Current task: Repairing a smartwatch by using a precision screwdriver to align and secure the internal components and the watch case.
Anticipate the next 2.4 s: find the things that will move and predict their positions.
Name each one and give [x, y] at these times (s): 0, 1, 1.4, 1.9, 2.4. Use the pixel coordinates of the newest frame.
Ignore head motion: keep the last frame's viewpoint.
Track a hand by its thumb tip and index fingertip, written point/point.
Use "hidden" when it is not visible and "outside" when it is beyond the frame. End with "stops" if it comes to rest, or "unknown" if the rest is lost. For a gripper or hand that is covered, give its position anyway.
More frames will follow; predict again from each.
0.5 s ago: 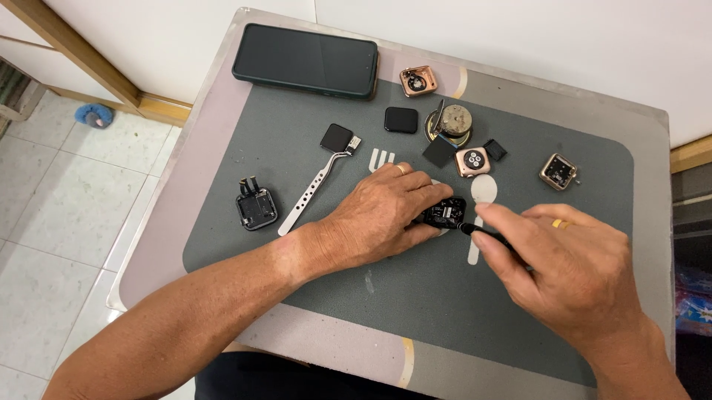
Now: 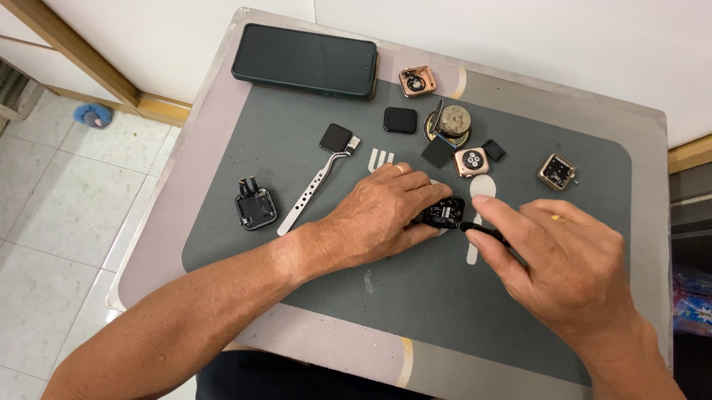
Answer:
black precision screwdriver: [491, 234] [488, 234] [488, 234] [469, 233] [486, 235]
right hand: [472, 227]/[482, 202] [497, 228]/[477, 204] [488, 224]/[478, 205] [481, 235]/[466, 215] [477, 230]/[476, 209]

